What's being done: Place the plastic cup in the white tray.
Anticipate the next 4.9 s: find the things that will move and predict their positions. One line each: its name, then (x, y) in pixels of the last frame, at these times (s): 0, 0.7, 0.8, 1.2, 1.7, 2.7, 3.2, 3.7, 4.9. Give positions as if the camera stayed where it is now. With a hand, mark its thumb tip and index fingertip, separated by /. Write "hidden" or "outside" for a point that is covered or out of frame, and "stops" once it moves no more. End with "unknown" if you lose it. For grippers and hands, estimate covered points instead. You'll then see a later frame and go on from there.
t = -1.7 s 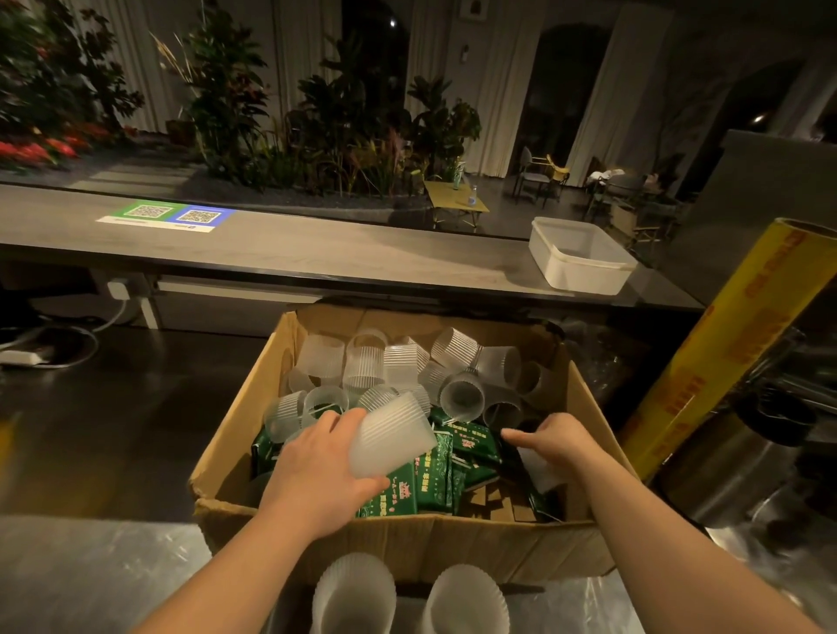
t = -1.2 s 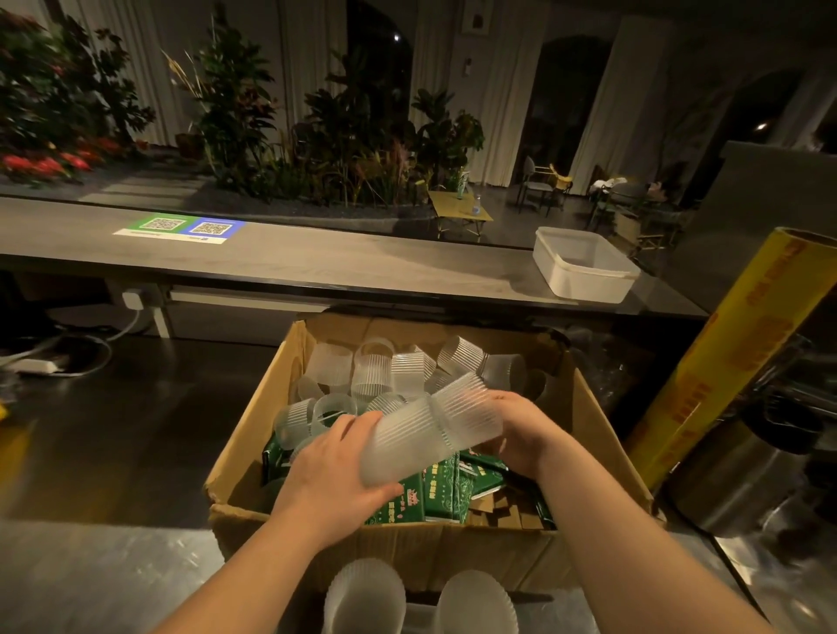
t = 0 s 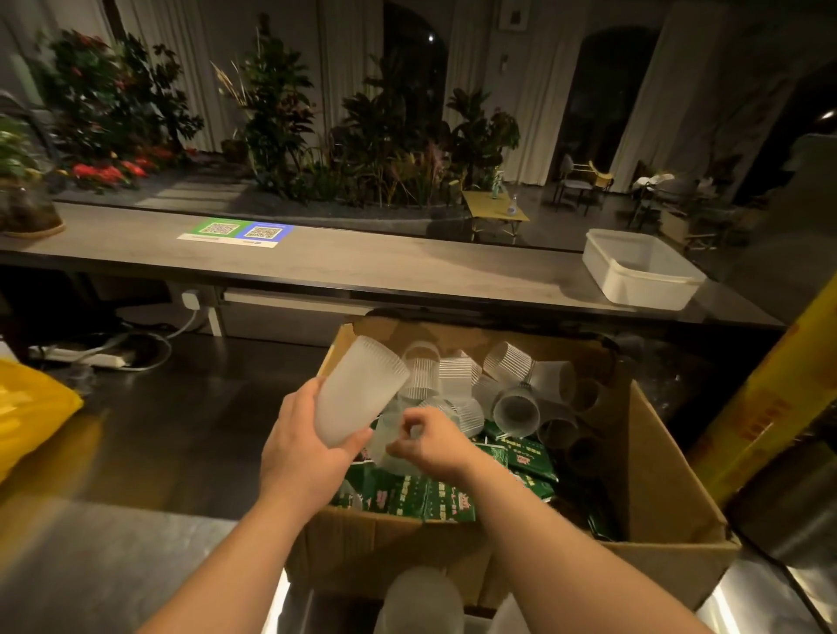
stack of ribbed plastic cups: (358, 390) (394, 425) (396, 426) (368, 395) (356, 386) (375, 402) (389, 410) (367, 394) (387, 421)
clear ribbed plastic cup: (392, 442) (438, 409) (440, 413) hidden hidden hidden hidden hidden hidden
clear ribbed plastic cup: hidden hidden hidden hidden (353, 489) (455, 395) (430, 377) hidden hidden
left hand: (368, 429)/(324, 377) (379, 468)/(365, 397) (377, 467)/(365, 397) (367, 435)/(327, 380) (365, 426)/(314, 379) (375, 443)/(337, 386) (380, 457)/(354, 392) (376, 436)/(330, 388) (375, 461)/(356, 396)
right hand: (387, 448)/(398, 442) (423, 367)/(419, 378) (418, 371)/(408, 358) (446, 353)/(431, 358) (372, 491)/(372, 490) (455, 394)/(467, 406) (430, 361)/(424, 340) (462, 395)/(454, 397) (446, 419)/(432, 414)

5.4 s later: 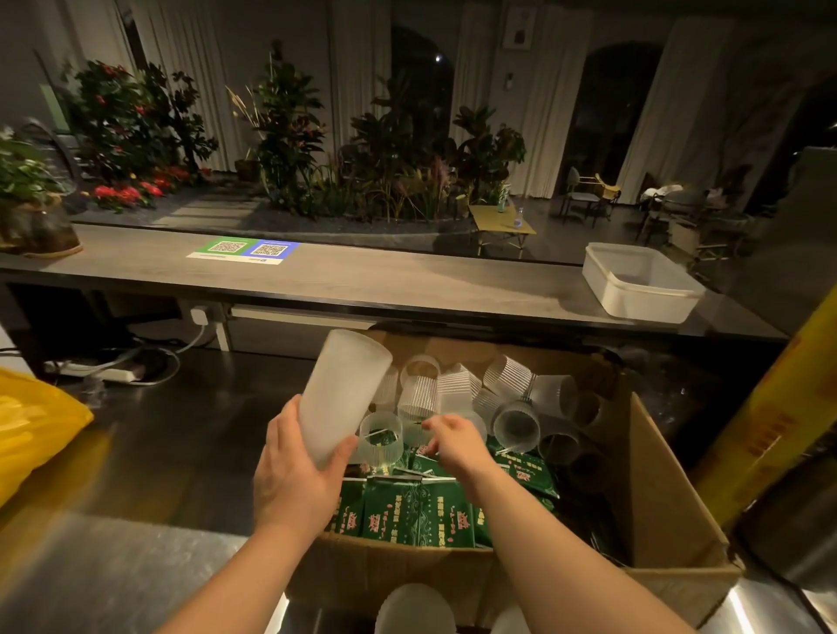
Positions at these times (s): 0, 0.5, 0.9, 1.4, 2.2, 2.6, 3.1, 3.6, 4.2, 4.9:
stack of ribbed plastic cups: (341, 393) (353, 400) (361, 407) (381, 429) (374, 416) (381, 426) (382, 424) (381, 422) (391, 431) (372, 406)
clear ribbed plastic cup: (381, 438) (391, 439) (445, 406) (453, 401) hidden hidden hidden hidden hidden hidden
clear ribbed plastic cup: hidden hidden (415, 425) (415, 425) (417, 425) (439, 387) hidden hidden hidden hidden
clear ribbed plastic cup: hidden hidden hidden hidden (451, 435) (451, 435) (451, 435) (464, 406) (438, 410) hidden
left hand: (355, 435)/(300, 398) (359, 442)/(310, 400) (364, 448)/(317, 403) (369, 471)/(346, 411) (368, 458)/(331, 408) (368, 467)/(341, 412) (371, 464)/(342, 411) (371, 464)/(340, 411) (374, 475)/(352, 416) (362, 449)/(323, 404)
right hand: (428, 421)/(420, 425) (399, 440)/(401, 443) (471, 402)/(456, 405) (444, 408)/(436, 410) (447, 404)/(453, 396) (460, 394)/(449, 401) (498, 411)/(489, 403) (478, 407)/(476, 410) (446, 413)/(435, 421) (410, 449)/(400, 420)

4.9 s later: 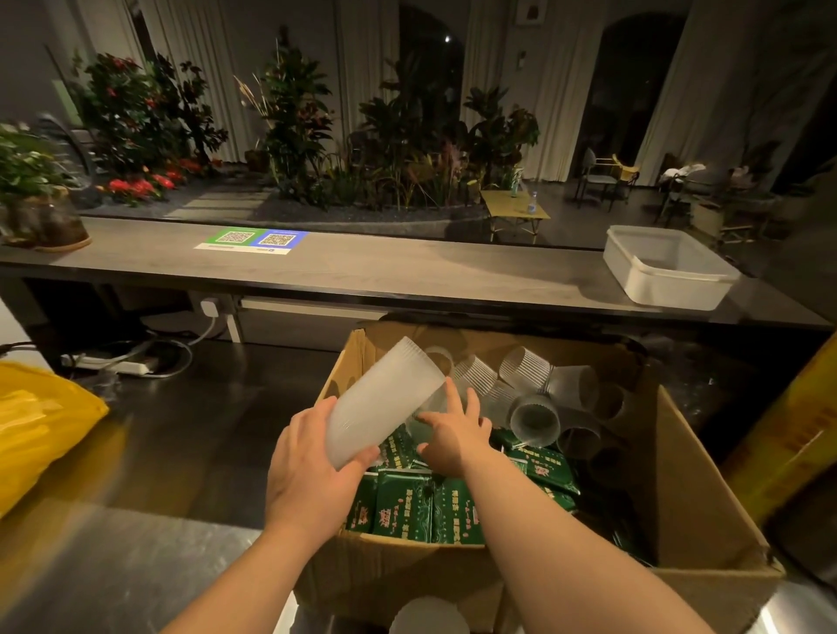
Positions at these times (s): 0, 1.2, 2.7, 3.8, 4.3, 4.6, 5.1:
stack of ribbed plastic cups: (383, 400) (406, 425) outside outside outside outside outside
clear ribbed plastic cup: (426, 418) (465, 393) hidden hidden hidden hidden hidden
left hand: (374, 445)/(333, 398) (386, 471)/(361, 411) outside outside outside outside outside
right hand: (423, 444)/(413, 414) (465, 385)/(458, 373) outside/(404, 560) outside outside outside outside

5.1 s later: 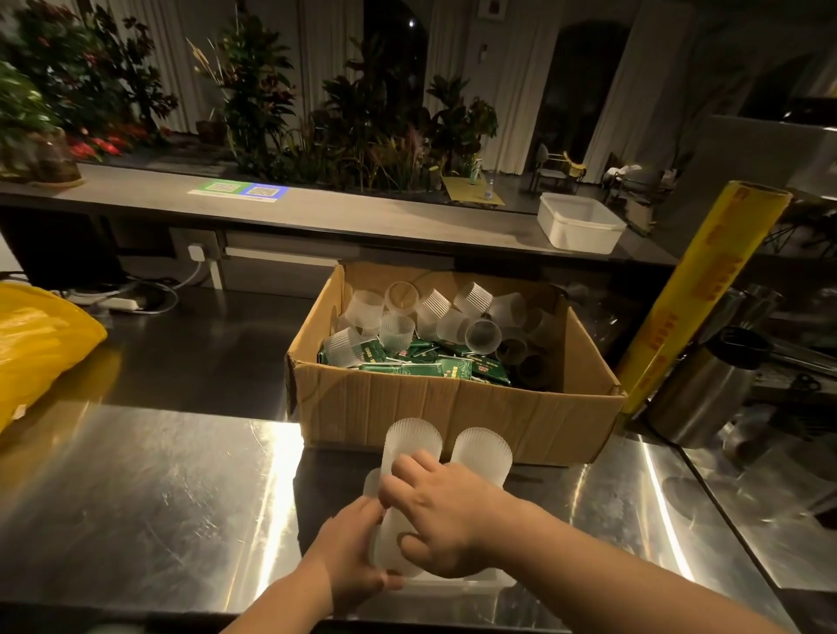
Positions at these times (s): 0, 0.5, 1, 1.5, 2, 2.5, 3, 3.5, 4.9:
stack of ribbed plastic cups: (396, 539) (372, 536) (412, 501) hidden hidden hidden hidden hidden hidden
short stack of ribbed plastic cups: (343, 348) (343, 348) (343, 348) (358, 329) (373, 311) (374, 337) (365, 324) (368, 321) (341, 328)
clear ribbed plastic cup: (396, 332) (396, 332) (396, 332) (396, 332) (401, 324) (382, 320) (396, 320) hidden hidden
left hand: (422, 570)/(406, 505) (399, 552)/(385, 512) (351, 336)/(360, 332) (340, 350)/(354, 333) (376, 320)/(361, 311) (380, 352)/(364, 312) (382, 331)/(362, 294) (371, 293)/(372, 297) (344, 301)/(343, 311)
right hand: (395, 528)/(386, 492) (361, 531)/(359, 503) (437, 301)/(434, 316) (409, 342)/(403, 330) (409, 318)/(409, 323) (379, 313)/(378, 323) (396, 301)/(386, 291) (374, 283)/(359, 299) (377, 347)/(378, 341)

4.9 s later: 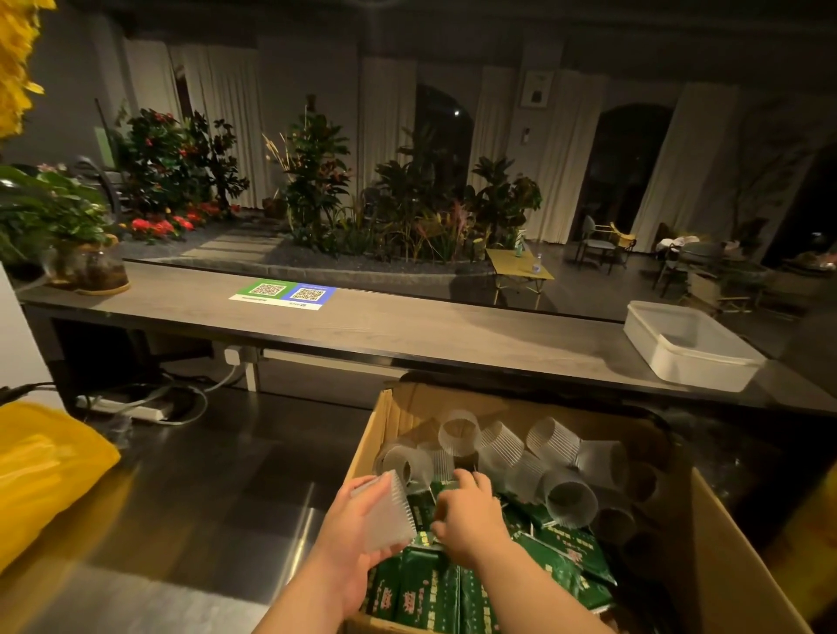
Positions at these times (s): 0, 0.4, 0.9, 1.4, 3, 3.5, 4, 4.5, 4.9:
short stack of ribbed plastic cups: (386, 512) (385, 512) (391, 509) (391, 505) (399, 507) (400, 504) (402, 511) stops
clear ribbed plastic cup: (446, 497) (438, 467) (407, 496) hidden hidden hidden hidden hidden hidden
clear ribbed plastic cup: (459, 433) (459, 433) (459, 433) (459, 433) (462, 433) (430, 474) hidden hidden hidden
clear ribbed plastic cup: hidden hidden hidden hidden hidden hidden hidden (412, 459) (466, 462)
left hand: (392, 476)/(389, 482) (394, 476)/(390, 480) (388, 463)/(389, 471) (382, 468)/(382, 478) (383, 472)/(396, 490) (377, 467)/(396, 482) (382, 475)/(397, 493) stops
right hand: (431, 518)/(431, 505) (448, 474)/(451, 448) (422, 501)/(408, 484) (384, 492)/(392, 456) (475, 456)/(477, 442) (442, 472)/(442, 498) (436, 457)/(434, 476) (413, 462)/(415, 461) (457, 433)/(456, 452)

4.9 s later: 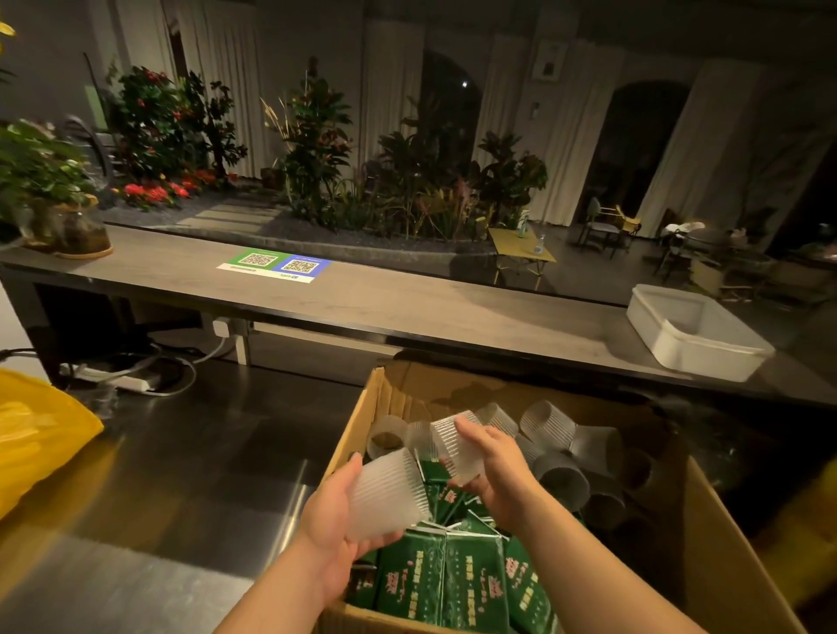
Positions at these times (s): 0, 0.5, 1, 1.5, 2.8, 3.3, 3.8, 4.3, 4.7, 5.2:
short stack of ribbed plastic cups: (387, 494) (386, 498) (392, 495) (397, 489) (392, 494) (402, 507) stops
clear ribbed plastic cup: (458, 446) (473, 459) (422, 470) hidden hidden hidden hidden hidden hidden hidden
clear ribbed plastic cup: (387, 437) (387, 437) (387, 437) (387, 437) (472, 453) (452, 496) hidden hidden hidden hidden
clear ribbed plastic cup: (420, 439) (420, 439) (420, 439) (420, 439) (420, 439) (420, 439) (421, 440) (436, 433) (459, 478) hidden
left hand: (366, 459)/(381, 478) (363, 461)/(380, 480) (364, 455)/(381, 476) (372, 452)/(385, 472) (372, 460)/(383, 482) (379, 462)/(394, 483) (373, 464)/(381, 486) (372, 465)/(386, 489) (380, 464)/(401, 489) (375, 467)/(392, 492)
right hand: (449, 416)/(448, 435) (480, 446)/(483, 448) (428, 466)/(451, 499) (426, 471)/(415, 470) (447, 475)/(480, 442) (436, 457)/(427, 451) (432, 451)/(431, 417) (434, 454)/(450, 405) (456, 491)/(440, 498) (486, 440)/(484, 408)

